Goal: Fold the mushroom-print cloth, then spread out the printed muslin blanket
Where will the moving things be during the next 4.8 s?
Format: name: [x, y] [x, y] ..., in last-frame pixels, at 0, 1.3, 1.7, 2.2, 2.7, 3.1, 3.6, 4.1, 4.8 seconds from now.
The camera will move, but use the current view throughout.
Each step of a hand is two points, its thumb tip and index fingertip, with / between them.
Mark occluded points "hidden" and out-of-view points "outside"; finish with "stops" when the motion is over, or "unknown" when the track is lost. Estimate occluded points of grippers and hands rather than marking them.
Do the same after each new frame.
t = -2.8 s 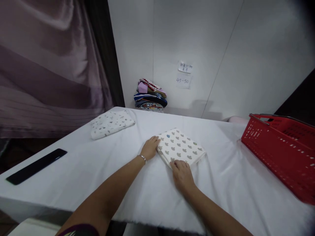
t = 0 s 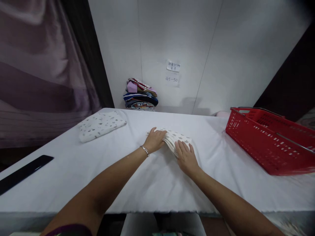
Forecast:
folded mushroom-print cloth: [172, 140] [163, 170] [163, 170] [163, 169] stops
left hand: [163, 141]/[167, 134] [156, 149]/[156, 145] [157, 149]/[158, 146] [155, 144]/[156, 144] [158, 141]/[157, 144] [157, 143]/[155, 146] [157, 142]/[155, 146] [156, 141]/[154, 146] [153, 143]/[152, 140]
right hand: [183, 156]/[176, 142] [174, 150]/[171, 145] [174, 149]/[170, 148] [171, 146]/[170, 145] [170, 144]/[169, 144] [177, 142]/[177, 139] [177, 140]/[179, 144] [177, 143]/[177, 142] [171, 146]/[171, 139]

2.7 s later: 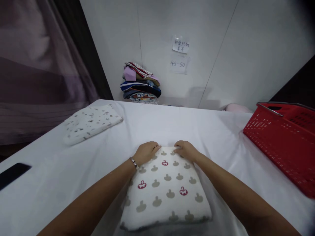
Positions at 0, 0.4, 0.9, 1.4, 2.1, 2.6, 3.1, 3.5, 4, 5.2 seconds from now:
folded mushroom-print cloth: [166, 186] [165, 187] [165, 185] [165, 185] [165, 185] [166, 182] [166, 183] [164, 162] [163, 154] [162, 154]
left hand: [160, 147]/[158, 150] [159, 150]/[157, 152] [160, 148]/[156, 152] [158, 147]/[155, 152] [154, 151]/[153, 145] [155, 159]/[152, 148] [143, 155]/[138, 157] [145, 137]/[142, 138] unknown
right hand: [176, 150]/[174, 149] [184, 148]/[185, 143] [185, 146]/[186, 151] [184, 148]/[184, 146] [177, 155]/[176, 145] [170, 162]/[170, 149] [186, 157]/[191, 149] [185, 144]/[189, 136] [177, 153]/[179, 142] [173, 133]/[177, 128]

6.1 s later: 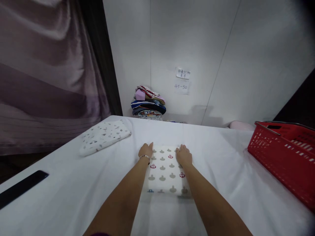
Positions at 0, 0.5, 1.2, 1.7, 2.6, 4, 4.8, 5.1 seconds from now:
folded mushroom-print cloth: [167, 170] [166, 169] [168, 169] [168, 169] [182, 175] [176, 178] stops
left hand: [152, 143]/[148, 147] [150, 145]/[147, 148] [156, 157]/[153, 151] [149, 163]/[143, 161] [151, 164]/[151, 169] [164, 171]/[167, 164] stops
right hand: [178, 149]/[181, 145] [178, 149]/[181, 145] [183, 157]/[183, 151] [192, 178]/[196, 163] [173, 202]/[169, 188] [188, 149]/[188, 150] [183, 144]/[183, 147] [182, 145]/[183, 147]

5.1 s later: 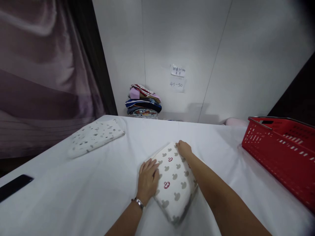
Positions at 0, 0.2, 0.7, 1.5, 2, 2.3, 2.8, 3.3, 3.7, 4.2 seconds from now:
left hand: [157, 171]/[161, 165] [158, 171]/[161, 165] [158, 172]/[161, 165] [148, 164]/[146, 164] [146, 163]/[144, 168] [145, 164]/[142, 172] [145, 163]/[142, 172] [148, 165]/[148, 165] [148, 168]/[150, 167] [149, 168]/[150, 167]
right hand: [177, 144]/[178, 146] [175, 143]/[176, 146] [174, 141]/[174, 144] [173, 141]/[174, 144] [173, 140]/[174, 144] [174, 140]/[175, 143] [173, 142]/[174, 145] [169, 148]/[163, 146] [168, 149]/[166, 150] [168, 150]/[165, 150]

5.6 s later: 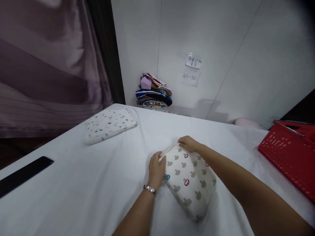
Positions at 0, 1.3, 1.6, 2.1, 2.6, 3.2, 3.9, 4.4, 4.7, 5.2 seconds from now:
folded mushroom-print cloth: [189, 178] [187, 171] [187, 168] [188, 170] [189, 169] [187, 170] [186, 169] [187, 169] [189, 169] [193, 172]
left hand: [164, 157]/[163, 152] [163, 155]/[163, 155] [163, 154]/[163, 155] [165, 171]/[163, 169] [175, 149]/[168, 151] [174, 152]/[173, 144] [181, 159]/[174, 148] [182, 159]/[174, 148] [182, 159]/[174, 148] [178, 200]/[179, 180]
right hand: [180, 144]/[178, 145] [192, 156]/[192, 146] [212, 164]/[217, 157] [203, 153]/[205, 145] [209, 175]/[210, 164] [205, 181]/[204, 169] [188, 150]/[192, 142] [188, 167]/[189, 156] [208, 200]/[205, 182] [217, 206]/[214, 186]

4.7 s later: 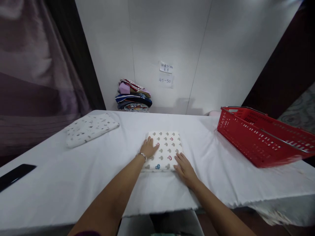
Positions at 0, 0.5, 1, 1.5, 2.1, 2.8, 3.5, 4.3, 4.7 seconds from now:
left hand: [158, 145]/[152, 139] [153, 170]/[154, 158] [147, 168]/[150, 158] [147, 168]/[150, 158] [144, 167]/[148, 159] [142, 170]/[148, 161] [141, 169]/[147, 161] [145, 168]/[146, 161] [145, 151]/[145, 154]
right hand: [175, 166]/[174, 156] [182, 169]/[180, 157] [182, 166]/[183, 155] [182, 165]/[182, 155] [181, 166]/[182, 154] [183, 168]/[183, 156] [182, 169]/[183, 156] [185, 169]/[183, 157] [166, 162]/[167, 153]

